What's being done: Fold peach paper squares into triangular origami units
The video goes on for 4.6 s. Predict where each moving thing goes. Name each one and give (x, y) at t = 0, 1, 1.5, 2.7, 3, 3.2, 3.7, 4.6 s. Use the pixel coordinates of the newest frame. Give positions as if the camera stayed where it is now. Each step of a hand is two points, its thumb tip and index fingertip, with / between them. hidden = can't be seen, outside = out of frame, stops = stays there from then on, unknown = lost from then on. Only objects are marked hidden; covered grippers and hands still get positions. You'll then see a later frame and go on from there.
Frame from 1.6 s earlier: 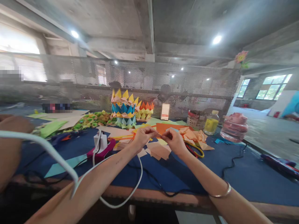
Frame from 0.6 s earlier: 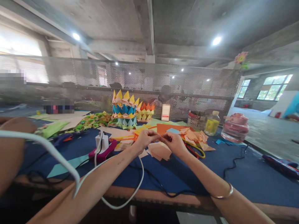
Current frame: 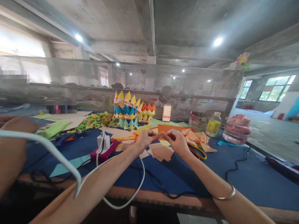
right hand: (163, 135)/(165, 138) (163, 135)/(164, 139) (163, 135)/(165, 136) (164, 136)/(163, 135) (164, 136)/(163, 136) (164, 136)/(162, 134) (163, 136)/(160, 135) (164, 136)/(160, 134)

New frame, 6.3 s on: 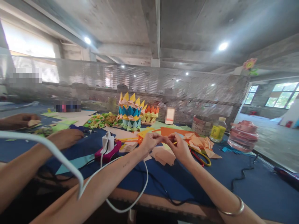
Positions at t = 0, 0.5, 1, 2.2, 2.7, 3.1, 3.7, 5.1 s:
peach paper folded into a triangular unit: (163, 138) (163, 139) (164, 140) (165, 142) (164, 144) (164, 140) (166, 137) hidden
peach paper square: (164, 156) (164, 156) (164, 156) (164, 156) (164, 156) (164, 156) (164, 156) (171, 156)
left hand: (167, 137)/(165, 140) (167, 137)/(165, 142) (169, 139)/(166, 141) (168, 141)/(164, 142) (161, 143)/(161, 144) (164, 139)/(160, 141) (164, 138)/(158, 143) (160, 142)/(160, 144)
right hand: (166, 138)/(168, 140) (165, 140)/(166, 143) (167, 140)/(168, 144) (165, 141)/(166, 144) (169, 144)/(168, 146) (167, 141)/(169, 144) (168, 140)/(169, 143) (171, 156)/(175, 155)

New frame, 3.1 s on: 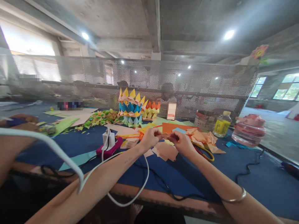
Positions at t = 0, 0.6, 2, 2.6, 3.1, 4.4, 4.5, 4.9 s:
peach paper square: (167, 151) (167, 151) (173, 151) (167, 136) (165, 135) stops
left hand: (166, 135)/(161, 137) (166, 134)/(160, 138) (161, 137)/(162, 139) (170, 137)/(167, 140) (168, 135)/(166, 136) (169, 134)/(167, 134) stops
right hand: (168, 137)/(170, 140) (170, 136)/(170, 139) (173, 152)/(177, 150) (170, 139)/(178, 143) (175, 134)/(170, 130) (171, 133)/(175, 127) (171, 133)/(172, 134) (171, 133)/(172, 139)

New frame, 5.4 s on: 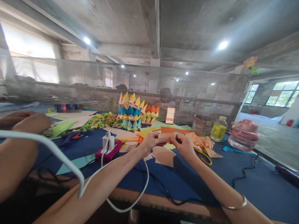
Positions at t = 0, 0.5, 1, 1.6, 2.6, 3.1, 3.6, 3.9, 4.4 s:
peach paper square: (165, 138) (165, 138) (165, 144) (164, 136) stops
left hand: (168, 138)/(167, 139) (166, 134)/(167, 138) (169, 144)/(165, 143) (164, 138)/(166, 134) (166, 134)/(165, 136) (165, 133)/(165, 134) (166, 133)/(164, 136) (169, 138)/(166, 138) (169, 138)/(164, 138)
right hand: (170, 137)/(171, 143) (171, 136)/(171, 132) (173, 144)/(164, 133) (170, 137)/(171, 141) (170, 135)/(175, 141) (168, 137)/(170, 139) (169, 137)/(172, 142) (168, 137)/(172, 142) (167, 139)/(172, 142)

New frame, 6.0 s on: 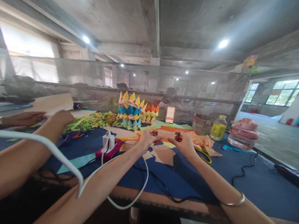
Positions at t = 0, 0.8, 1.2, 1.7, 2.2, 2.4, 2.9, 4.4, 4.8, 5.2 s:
left hand: (166, 138)/(160, 134) (167, 139)/(163, 135) (168, 143)/(164, 138) (168, 144)/(163, 139) (164, 140)/(161, 135) (162, 136)/(161, 133) (167, 142)/(166, 141) unknown
right hand: (169, 138)/(173, 135) (169, 138)/(173, 134) (167, 140)/(169, 133) (167, 143)/(168, 134) (171, 139)/(172, 132) (171, 137)/(174, 130) (168, 140)/(170, 132) (175, 133)/(177, 129) (166, 141)/(169, 143) (166, 141)/(168, 142)

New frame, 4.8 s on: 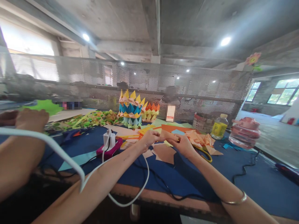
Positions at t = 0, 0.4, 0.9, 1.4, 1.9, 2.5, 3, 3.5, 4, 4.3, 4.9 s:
left hand: (168, 139)/(163, 140) (168, 139)/(165, 140) (164, 132)/(160, 134) (168, 135)/(163, 137) (168, 137)/(162, 139) (166, 133)/(164, 134) (165, 134)/(164, 133) (167, 137)/(165, 135) (167, 133)/(167, 134) (167, 134)/(163, 138) (169, 141)/(167, 144)
right hand: (167, 139)/(170, 142) (167, 139)/(169, 141) (170, 137)/(172, 141) (169, 137)/(171, 142) (169, 135)/(172, 140) (169, 136)/(174, 142) (174, 138)/(170, 131) (171, 136)/(171, 135) (173, 134)/(172, 136) (175, 134)/(172, 135) (177, 133)/(172, 134)

